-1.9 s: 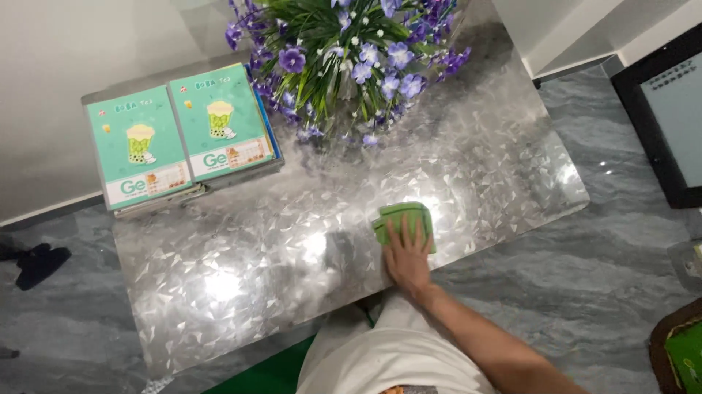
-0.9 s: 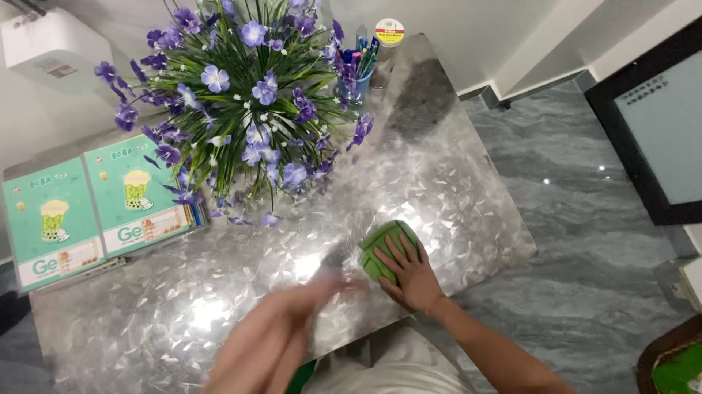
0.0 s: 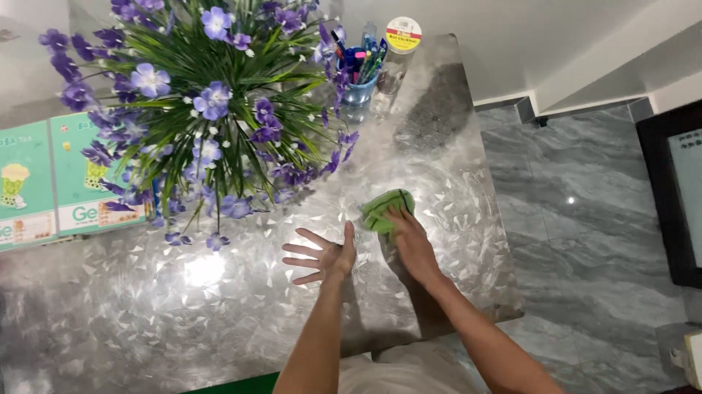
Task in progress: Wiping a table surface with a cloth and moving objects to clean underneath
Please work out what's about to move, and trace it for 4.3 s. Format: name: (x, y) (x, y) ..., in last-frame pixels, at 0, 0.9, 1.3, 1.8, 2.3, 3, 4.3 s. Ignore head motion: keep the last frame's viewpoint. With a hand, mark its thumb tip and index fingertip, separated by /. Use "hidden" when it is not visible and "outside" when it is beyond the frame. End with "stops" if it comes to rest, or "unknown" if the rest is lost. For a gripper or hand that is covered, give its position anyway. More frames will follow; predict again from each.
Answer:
green cleaning cloth: (387, 211) (397, 223) (396, 220) (379, 212) (428, 186) (446, 147) hidden
left hand: (349, 221)/(299, 231) (393, 248)/(374, 209) (375, 221)/(368, 213) (356, 229)/(311, 223) (360, 230)/(312, 223) (374, 250)/(308, 224) (380, 248)/(311, 218)
right hand: (397, 232)/(386, 214) (413, 235)/(413, 222) (403, 200)/(408, 188) (360, 227)/(366, 192) (416, 192)/(431, 164) (425, 152)/(445, 129) (362, 122)/(346, 120)

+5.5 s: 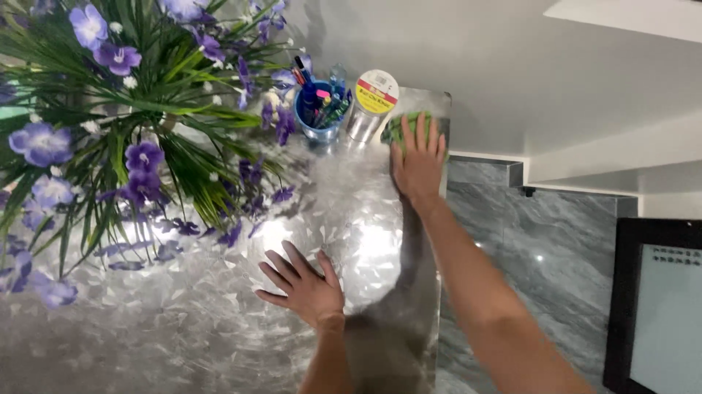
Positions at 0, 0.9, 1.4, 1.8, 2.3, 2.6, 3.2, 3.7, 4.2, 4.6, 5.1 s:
green cleaning cloth: (412, 132) (418, 235) (435, 117) (437, 112) (417, 211) (416, 130) (393, 172) (415, 204) (427, 146) (408, 297) (373, 180)
right hand: (395, 145)/(404, 116) (405, 253)/(415, 222) (422, 130)/(435, 105) (423, 124)/(441, 99) (400, 223)/(406, 195) (395, 141)/(399, 114) (377, 185)/(384, 157) (400, 217)/(412, 187) (411, 161)/(428, 133) (395, 311)/(407, 282) (354, 191)/(363, 163)

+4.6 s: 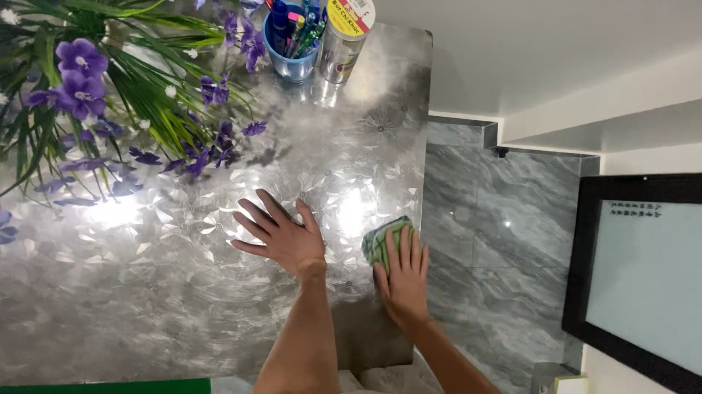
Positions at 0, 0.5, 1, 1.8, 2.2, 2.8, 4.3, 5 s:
green cleaning cloth: (389, 243) (352, 125) (344, 246) (408, 183) (413, 174) (427, 57) (418, 137) (429, 113)
left hand: (297, 199)/(260, 190) (298, 200)/(258, 190) (285, 215)/(263, 200) (375, 191)/(313, 171) (399, 191)/(315, 168) (396, 198)/(313, 172) (396, 201)/(312, 178) (399, 203)/(319, 173)
right hand: (377, 258)/(389, 228) (333, 137)/(342, 105) (324, 268)/(319, 236) (390, 190)/(419, 166) (407, 184)/(428, 157) (428, 59)/(446, 41) (409, 144)/(440, 122) (424, 122)/(444, 105)

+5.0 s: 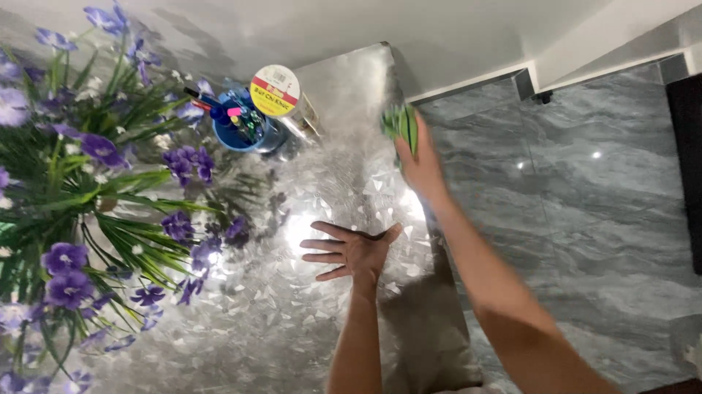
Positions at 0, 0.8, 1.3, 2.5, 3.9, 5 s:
green cleaning cloth: (400, 128) (389, 157) (411, 286) (424, 262) (277, 337) (250, 335)
left hand: (402, 228)/(313, 226) (365, 207)/(311, 225) (370, 260)/(318, 242) (339, 329)/(262, 291) (215, 358)/(184, 350) outside
right hand: (397, 141)/(414, 112) (370, 177)/(381, 140) (393, 302)/(397, 266) (409, 264)/(439, 237) (270, 353)/(260, 325) (254, 354)/(236, 322)

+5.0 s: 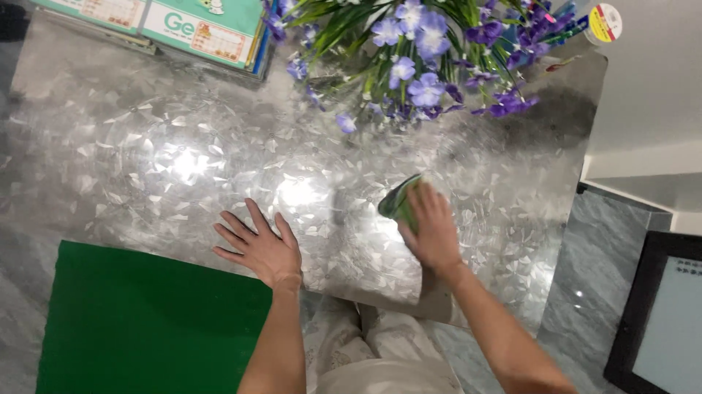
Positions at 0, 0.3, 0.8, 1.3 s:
green cleaning cloth: (404, 202) (383, 144) (377, 216) (351, 160)
right hand: (392, 221)/(401, 185) (358, 149)/(379, 123) (373, 236)/(372, 201) (335, 180)/(344, 150)

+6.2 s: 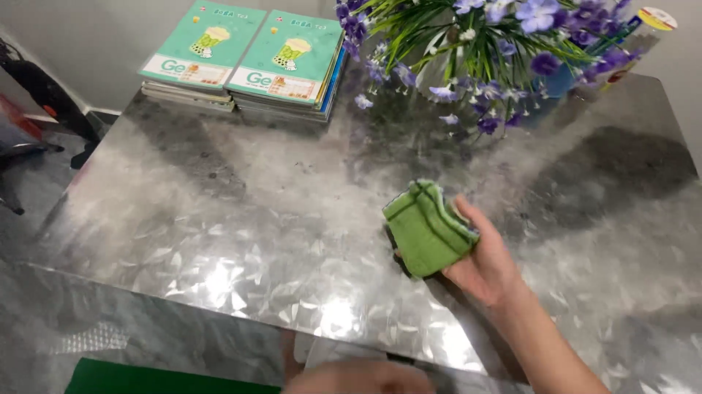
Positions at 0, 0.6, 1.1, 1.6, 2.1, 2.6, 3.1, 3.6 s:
green cleaning cloth: (428, 230) (404, 240) (419, 222) (422, 213) (550, 184) (426, 185) (591, 174) (515, 153)
right hand: (447, 208)/(417, 204) (457, 231)/(444, 202) (441, 207)/(448, 178) (406, 222)/(402, 191) (528, 184)/(543, 166) (391, 201)/(403, 167) (552, 172)/(570, 156) (496, 158)/(501, 138)

